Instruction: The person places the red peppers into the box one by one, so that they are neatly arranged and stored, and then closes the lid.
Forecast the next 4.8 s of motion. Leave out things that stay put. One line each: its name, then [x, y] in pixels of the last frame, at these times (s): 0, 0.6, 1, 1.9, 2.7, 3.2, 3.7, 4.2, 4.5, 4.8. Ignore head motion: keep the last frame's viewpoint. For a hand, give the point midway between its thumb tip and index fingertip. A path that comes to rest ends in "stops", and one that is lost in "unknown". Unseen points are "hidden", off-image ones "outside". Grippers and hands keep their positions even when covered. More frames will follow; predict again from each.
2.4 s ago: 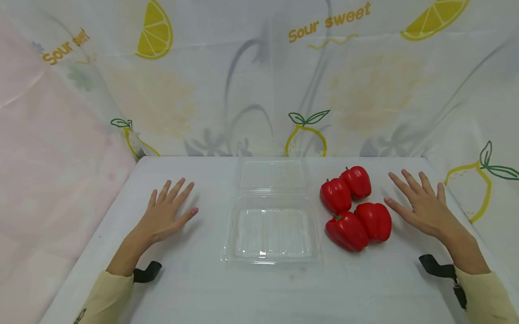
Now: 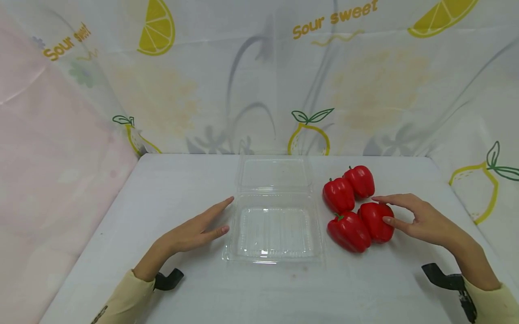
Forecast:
red bell pepper: [377, 221] [381, 219] [381, 218] [382, 216] [377, 204] [355, 204] [328, 211] [304, 215] [294, 219] [288, 221]
right hand: [375, 213] [380, 213] [380, 215] [382, 219] [379, 206] [357, 207] [331, 213] [307, 217] [295, 222] [288, 223]

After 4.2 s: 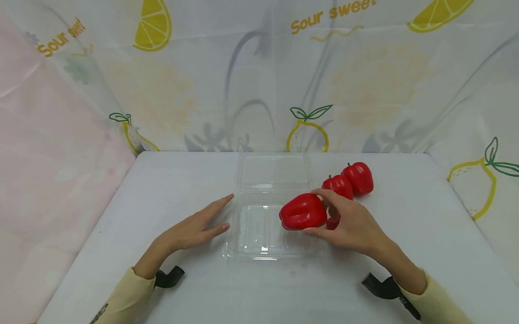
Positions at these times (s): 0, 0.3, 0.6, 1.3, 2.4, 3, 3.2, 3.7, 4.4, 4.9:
red bell pepper: [303, 212] [293, 216] [286, 218] [273, 225] [260, 231] [256, 235] stops
right hand: [306, 215] [294, 219] [287, 221] [273, 227] [259, 234] [255, 236] [254, 237] [258, 234] [288, 221] [306, 217]

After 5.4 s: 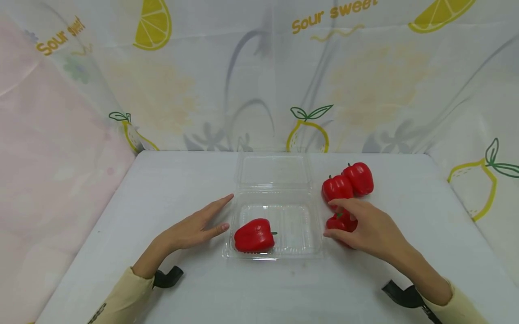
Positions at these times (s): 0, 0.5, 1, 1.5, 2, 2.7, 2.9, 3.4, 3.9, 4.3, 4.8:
red bell pepper: [342, 227] [342, 227] [348, 231] [351, 234] [356, 236] [358, 237] [358, 236] [358, 229] [352, 221] [340, 218] [325, 218]
right hand: [326, 223] [336, 232] [343, 237] [351, 240] [354, 241] [354, 241] [354, 239] [356, 232] [351, 224] [340, 221] [325, 220]

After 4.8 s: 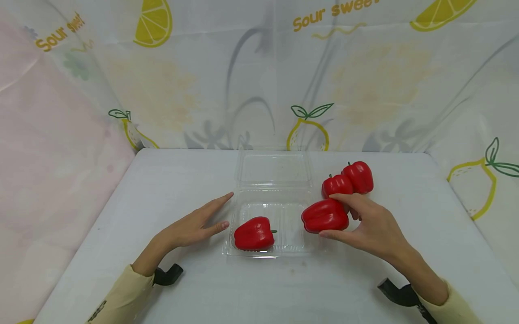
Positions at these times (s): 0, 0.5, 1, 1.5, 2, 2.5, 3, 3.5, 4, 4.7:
red bell pepper: [325, 217] [311, 220] [301, 226] [297, 232] stops
right hand: [325, 218] [309, 220] [298, 227] [294, 234] [292, 236] [290, 237] [297, 232] [314, 219] [331, 205] [344, 190]

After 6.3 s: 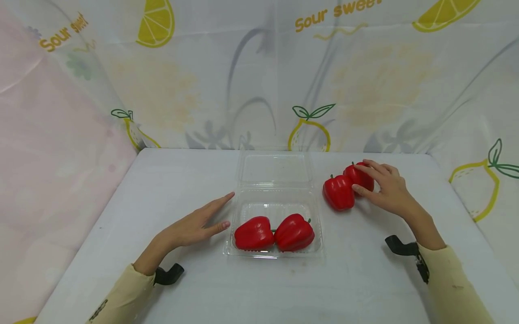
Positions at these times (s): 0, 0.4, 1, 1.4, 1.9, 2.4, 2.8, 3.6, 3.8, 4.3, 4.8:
red bell pepper: [359, 177] [363, 181] [369, 186] [371, 187] [372, 190] [376, 191] [376, 189] [356, 184] [350, 183] [327, 185] [310, 187]
right hand: [353, 178] [358, 182] [366, 187] [368, 190] [367, 191] [373, 192] [375, 189] [354, 186] [347, 185] [325, 187] [306, 189]

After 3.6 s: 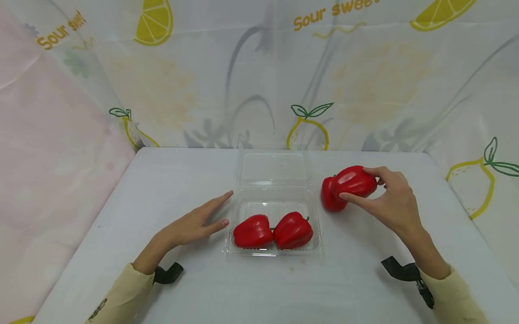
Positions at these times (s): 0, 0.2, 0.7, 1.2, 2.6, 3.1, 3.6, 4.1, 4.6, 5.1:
red bell pepper: [354, 183] [348, 182] [325, 183] [308, 185] [267, 191] [258, 194] [257, 200] stops
right hand: [352, 184] [345, 183] [324, 185] [305, 187] [261, 193] [253, 199] [253, 202] [257, 203] [254, 205] [262, 202]

